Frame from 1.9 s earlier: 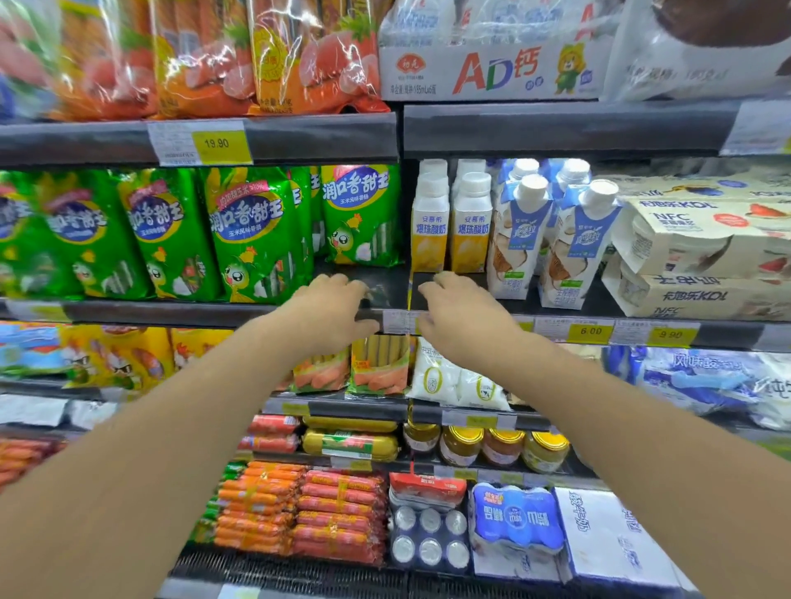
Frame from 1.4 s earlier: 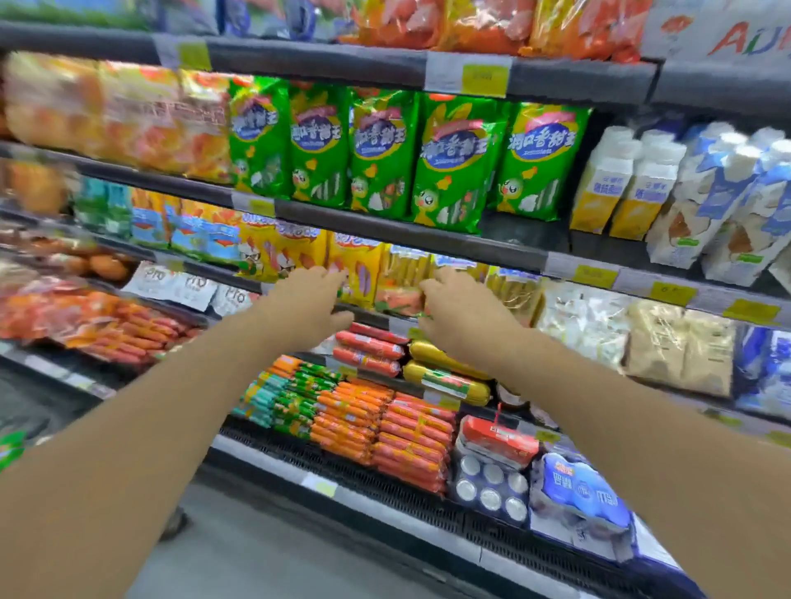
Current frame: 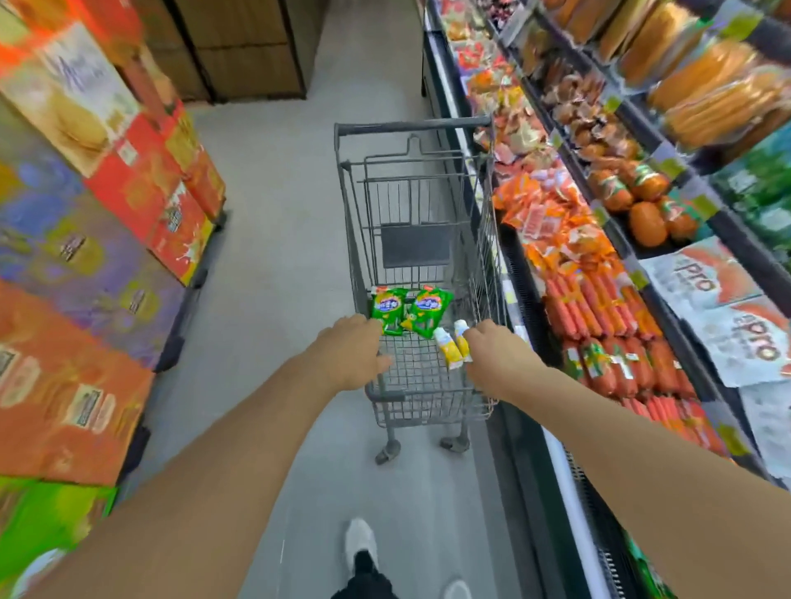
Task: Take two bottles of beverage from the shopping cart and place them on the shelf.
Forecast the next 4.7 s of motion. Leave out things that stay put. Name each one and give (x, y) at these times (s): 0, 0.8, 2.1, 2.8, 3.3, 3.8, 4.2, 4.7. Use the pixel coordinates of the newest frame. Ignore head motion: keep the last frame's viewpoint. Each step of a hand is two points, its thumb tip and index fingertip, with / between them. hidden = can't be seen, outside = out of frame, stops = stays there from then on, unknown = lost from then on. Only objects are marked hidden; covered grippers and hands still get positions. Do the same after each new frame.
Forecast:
white and yellow yogurt bottle: (447, 348) (447, 348) (442, 355) (416, 304) (551, 290) outside hidden hidden
white and yellow yogurt bottle: (465, 340) (465, 340) (458, 349) (456, 312) (620, 351) outside hidden hidden
left hand: (390, 357)/(376, 337) (416, 325)/(405, 320) (450, 351)/(439, 359) (424, 314)/(416, 306) (555, 308)/(556, 287) outside unknown
right hand: (475, 359)/(472, 348) (446, 324)/(458, 317) (447, 352)/(468, 343) (444, 317)/(466, 306) (584, 343)/(639, 346) outside unknown

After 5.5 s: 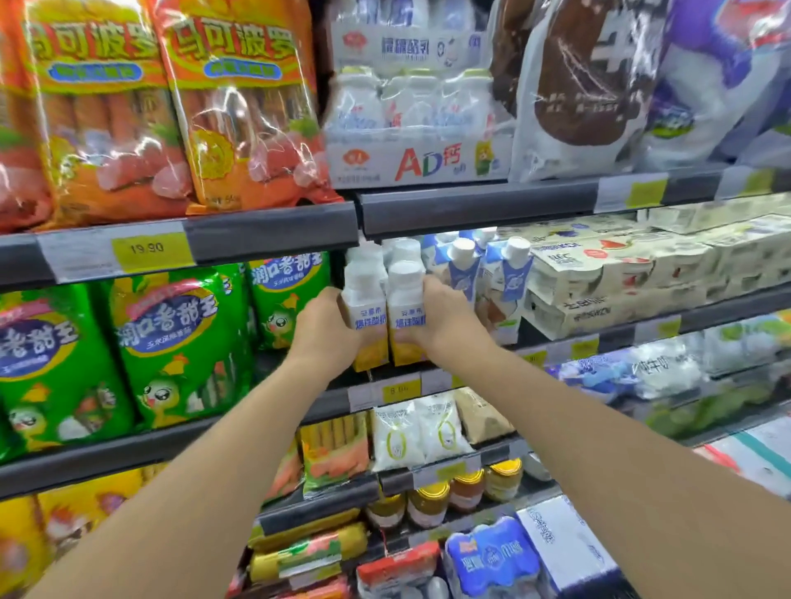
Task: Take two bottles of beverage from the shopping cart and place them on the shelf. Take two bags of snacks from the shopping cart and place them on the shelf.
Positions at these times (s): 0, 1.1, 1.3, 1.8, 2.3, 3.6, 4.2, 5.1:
left hand: (385, 328)/(358, 304) (384, 333)/(358, 309) (384, 332)/(359, 308) (386, 336)/(357, 314) (367, 381)/(332, 359) unknown
right hand: (392, 338)/(412, 299) (401, 305)/(438, 278) (401, 309)/(437, 275) (419, 318)/(444, 278) (436, 387)/(458, 378) outside unknown

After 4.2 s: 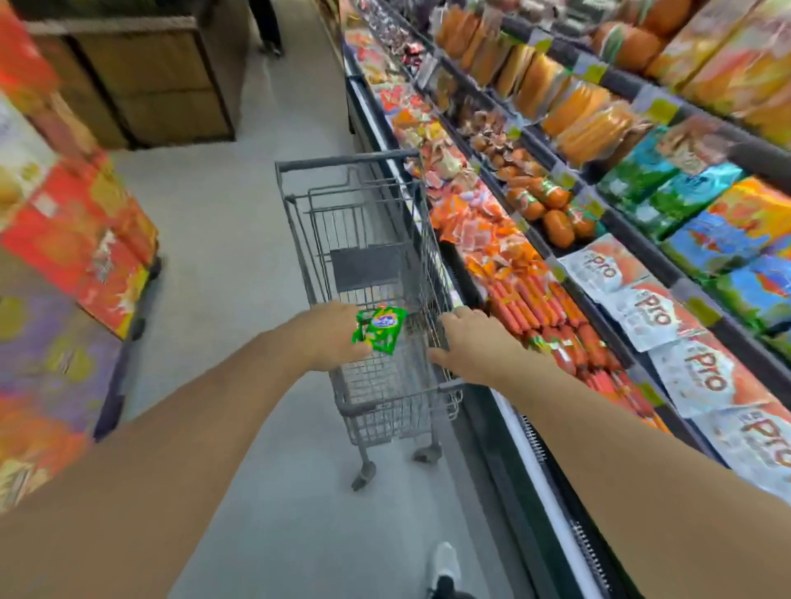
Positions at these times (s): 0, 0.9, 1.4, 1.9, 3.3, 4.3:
green corn sausage bag: (362, 326) (362, 326) (348, 331) (362, 339) (383, 260) outside
green corn sausage bag: (384, 329) (384, 329) (383, 327) (389, 326) (460, 284) hidden
left hand: (370, 347)/(348, 334) (372, 309)/(358, 309) (358, 336)/(336, 330) (372, 343)/(344, 338) (385, 271)/(384, 258) outside
right hand: (424, 350)/(445, 325) (390, 304)/(401, 302) (388, 327)/(396, 332) (379, 326)/(397, 329) (444, 286)/(462, 286) unknown

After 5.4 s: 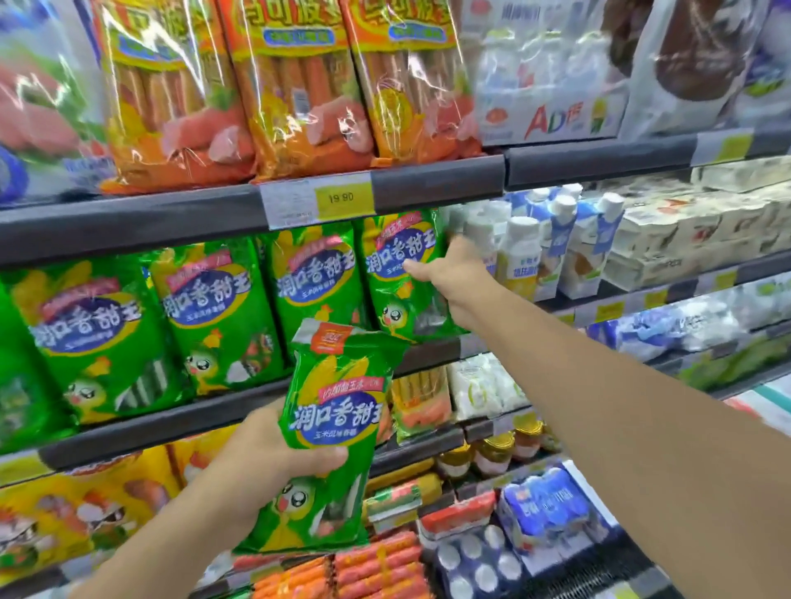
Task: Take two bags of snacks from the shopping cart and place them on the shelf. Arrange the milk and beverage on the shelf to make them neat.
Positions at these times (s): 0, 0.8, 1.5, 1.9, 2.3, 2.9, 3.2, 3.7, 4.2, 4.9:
green corn sausage bag: (328, 435) (392, 442) (415, 298) (401, 277) (402, 276) (402, 269) stops
left hand: (354, 463)/(341, 415) (423, 461)/(391, 423) (438, 308)/(422, 294) (399, 306)/(374, 291) (401, 333)/(372, 327) (409, 353)/(377, 335) (419, 386)/(387, 352) (523, 400)/(482, 358) (611, 331)/(572, 291) (581, 237)/(555, 192)
right hand: (400, 266)/(435, 248) (405, 270)/(425, 226) (431, 311)/(427, 296) (407, 279)/(417, 262) (413, 278)/(432, 266) (430, 313)/(446, 290) (447, 351)/(452, 311) (556, 359)/(560, 333) (641, 315)/(647, 303) (584, 274)/(626, 276)

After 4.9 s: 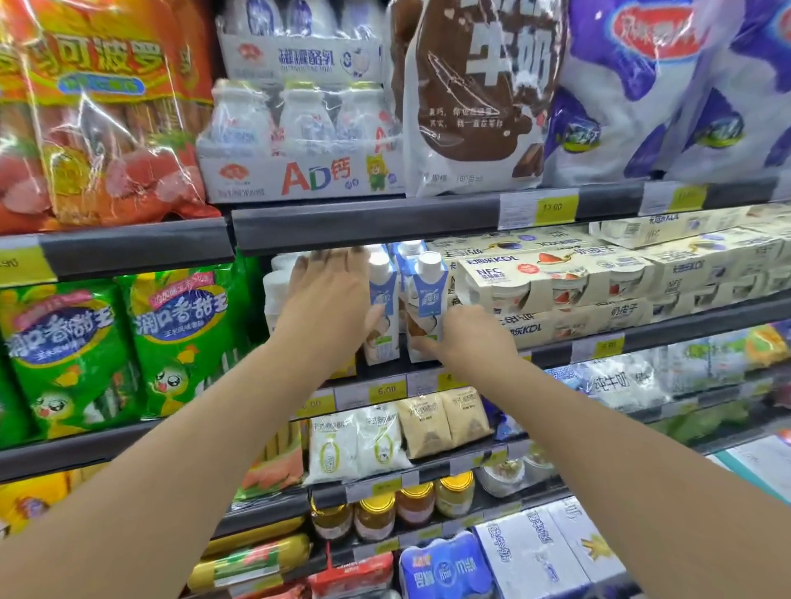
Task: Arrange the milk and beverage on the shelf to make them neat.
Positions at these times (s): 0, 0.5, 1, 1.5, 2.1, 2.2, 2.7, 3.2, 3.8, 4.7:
white and yellow yogurt bottle: (277, 303) (277, 303) (277, 303) (294, 329) (292, 342) (291, 343) (292, 327) (290, 331) (290, 336) (281, 315)
white and yellow yogurt bottle: (342, 362) (342, 362) (342, 362) (342, 362) (324, 327) (326, 328) (333, 325) (335, 324) (334, 325) (354, 362)
left hand: (381, 301)/(356, 249) (392, 297)/(361, 257) (395, 299)/(369, 262) (320, 343)/(286, 262) (339, 335)/(327, 262) (345, 333)/(334, 265) (317, 344)/(305, 254) (297, 333)/(283, 269) (300, 342)/(284, 270) (382, 307)/(366, 265)
right hand: (410, 338)/(451, 344) (412, 338)/(443, 345) (415, 334)/(440, 340) (370, 362)/(411, 380) (335, 364)/(372, 377) (339, 365)/(375, 379) (342, 364)/(376, 377) (341, 358)/(369, 367) (340, 366)/(373, 379) (411, 345)/(442, 344)

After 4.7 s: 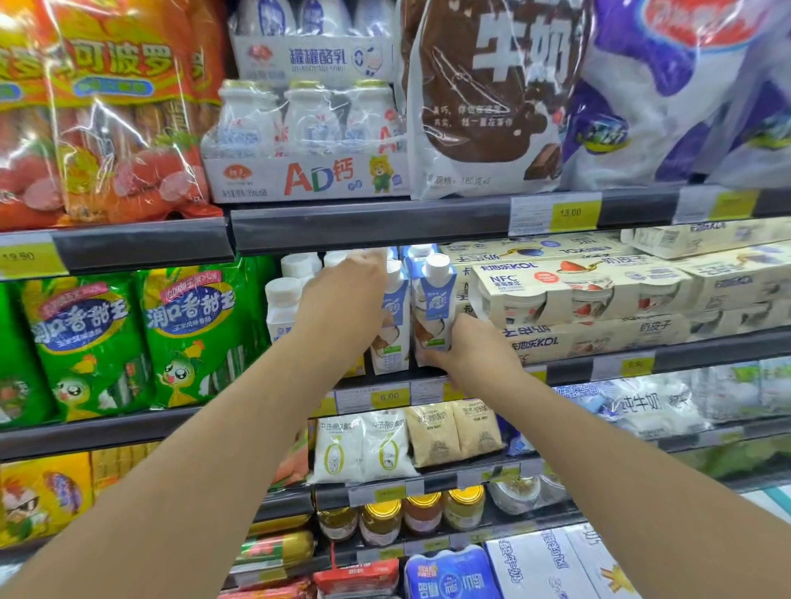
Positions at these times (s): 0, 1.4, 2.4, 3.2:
white and yellow yogurt bottle: (283, 315) (298, 352) (292, 329) (289, 320)
white and yellow yogurt bottle: (355, 367) (355, 367) (338, 324) (330, 325)
left hand: (386, 312)/(372, 268) (337, 325)/(325, 271) (302, 349)/(277, 303) (190, 383)/(138, 352)
right hand: (417, 351)/(449, 352) (421, 361)/(449, 366) (340, 362)/(374, 374) (212, 372)/(249, 375)

